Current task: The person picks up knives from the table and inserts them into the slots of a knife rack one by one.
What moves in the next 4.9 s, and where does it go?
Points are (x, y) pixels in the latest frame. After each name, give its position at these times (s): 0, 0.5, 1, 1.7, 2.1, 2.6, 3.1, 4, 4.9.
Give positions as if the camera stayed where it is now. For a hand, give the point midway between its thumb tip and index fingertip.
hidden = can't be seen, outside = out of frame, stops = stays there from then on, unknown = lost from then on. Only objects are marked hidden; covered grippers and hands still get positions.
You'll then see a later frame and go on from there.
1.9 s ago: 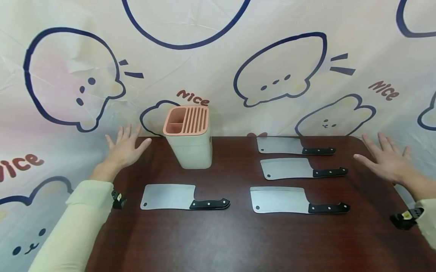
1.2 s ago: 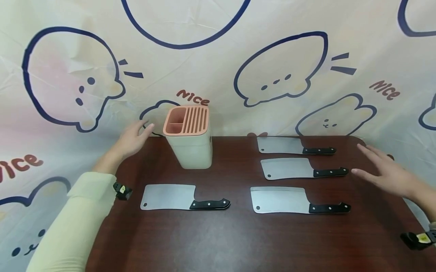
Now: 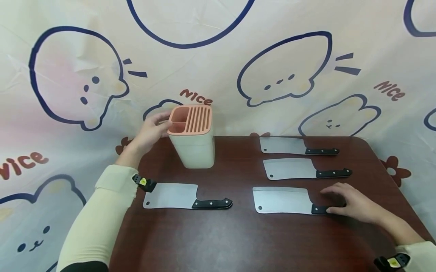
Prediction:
steel cleaver with black handle: (300, 202) (300, 202) (301, 202) (305, 196) (306, 190) (305, 185) (313, 170) (302, 147) (270, 138)
left hand: (169, 117) (169, 116) (169, 116) (169, 116) (169, 116) (169, 116) (169, 116) (181, 107) (247, 120)
right hand: (319, 202) (320, 210) (324, 212) (340, 196) (344, 182) (337, 166) (338, 138) (317, 108) (271, 100)

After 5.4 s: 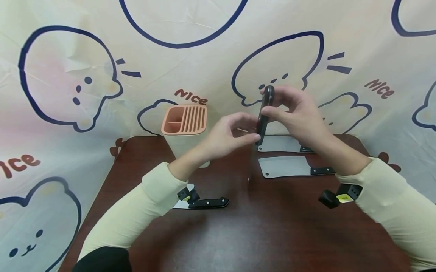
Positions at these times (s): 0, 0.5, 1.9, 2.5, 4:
steel cleaver with black handle: (259, 136) (257, 137) (216, 123) (193, 93) (193, 74)
left hand: (255, 129) (255, 129) (209, 105) (184, 70) (185, 52)
right hand: (256, 102) (254, 103) (310, 138) (322, 160) (324, 173)

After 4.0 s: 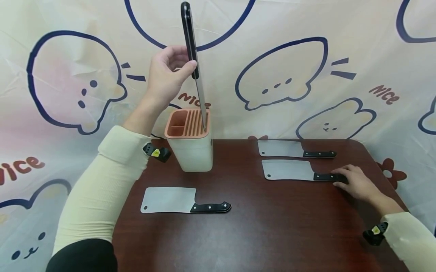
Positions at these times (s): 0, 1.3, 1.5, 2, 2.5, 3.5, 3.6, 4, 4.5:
steel cleaver with black handle: (198, 78) (206, 115) (207, 118) (207, 122) stops
steel cleaver with black handle: (305, 172) (319, 174) (322, 172) (323, 169) (330, 165) (330, 158) (327, 158) (314, 154) (294, 149)
left hand: (190, 56) (202, 101) (203, 106) (202, 113) (202, 115) (188, 101) (191, 101) (213, 104) (246, 117)
right hand: (328, 178) (348, 182) (352, 178) (354, 169) (358, 156) (348, 130) (344, 129) (326, 125) (300, 119)

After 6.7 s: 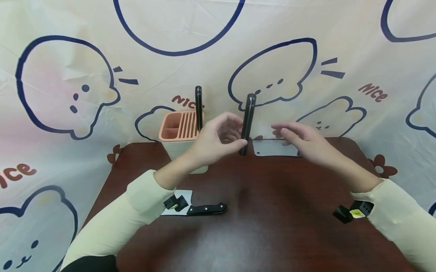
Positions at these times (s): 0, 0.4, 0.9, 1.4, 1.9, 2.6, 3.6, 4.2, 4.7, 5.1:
steel cleaver with black handle: (243, 150) (224, 149) (198, 140) (177, 122) (171, 99) (169, 82) (182, 85) (186, 100) (188, 111) (191, 115)
steel cleaver with black handle: (290, 150) (290, 150) (290, 150) (290, 150) (290, 150) (290, 150) (292, 151) (293, 154) (298, 154) (303, 150)
left hand: (241, 133) (219, 130) (189, 118) (163, 97) (157, 72) (154, 54) (172, 60) (178, 78) (181, 92) (184, 98)
right hand: (271, 128) (288, 141) (311, 141) (318, 143) (317, 145) (311, 150) (310, 159) (312, 164) (320, 162) (324, 153)

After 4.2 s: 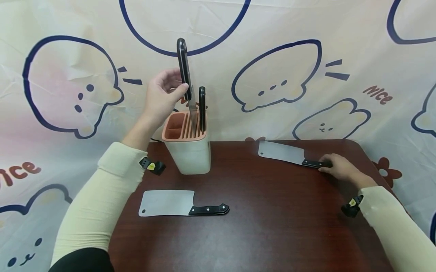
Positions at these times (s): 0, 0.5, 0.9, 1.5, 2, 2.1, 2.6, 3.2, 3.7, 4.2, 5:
steel cleaver with black handle: (189, 100) (191, 112) (195, 116) (195, 123) stops
steel cleaver with black handle: (297, 156) (303, 155) (307, 152) (306, 147) (311, 147) (313, 148) (318, 149) (315, 151) (300, 151) (278, 151) (262, 150)
left hand: (182, 78) (184, 92) (187, 98) (189, 107) (188, 111) (189, 112) (188, 112) (173, 107) (197, 113) (231, 123) (259, 136)
right hand: (315, 166) (323, 164) (328, 155) (330, 141) (336, 133) (338, 131) (341, 125) (337, 120) (315, 118) (289, 116) (267, 115)

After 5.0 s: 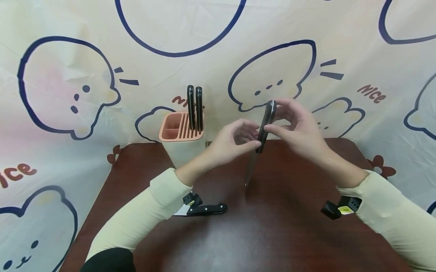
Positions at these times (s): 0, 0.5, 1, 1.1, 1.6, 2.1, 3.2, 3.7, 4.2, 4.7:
steel cleaver with black handle: (258, 148) (256, 149) (254, 149) (253, 149) (248, 149) (241, 150) (191, 144) (172, 125) (166, 100) (165, 81)
left hand: (255, 135) (256, 136) (256, 135) (255, 135) (250, 136) (241, 134) (185, 124) (162, 104) (153, 74) (152, 55)
right hand: (263, 114) (261, 114) (260, 114) (259, 114) (258, 117) (253, 134) (229, 182) (217, 200) (208, 209) (206, 213)

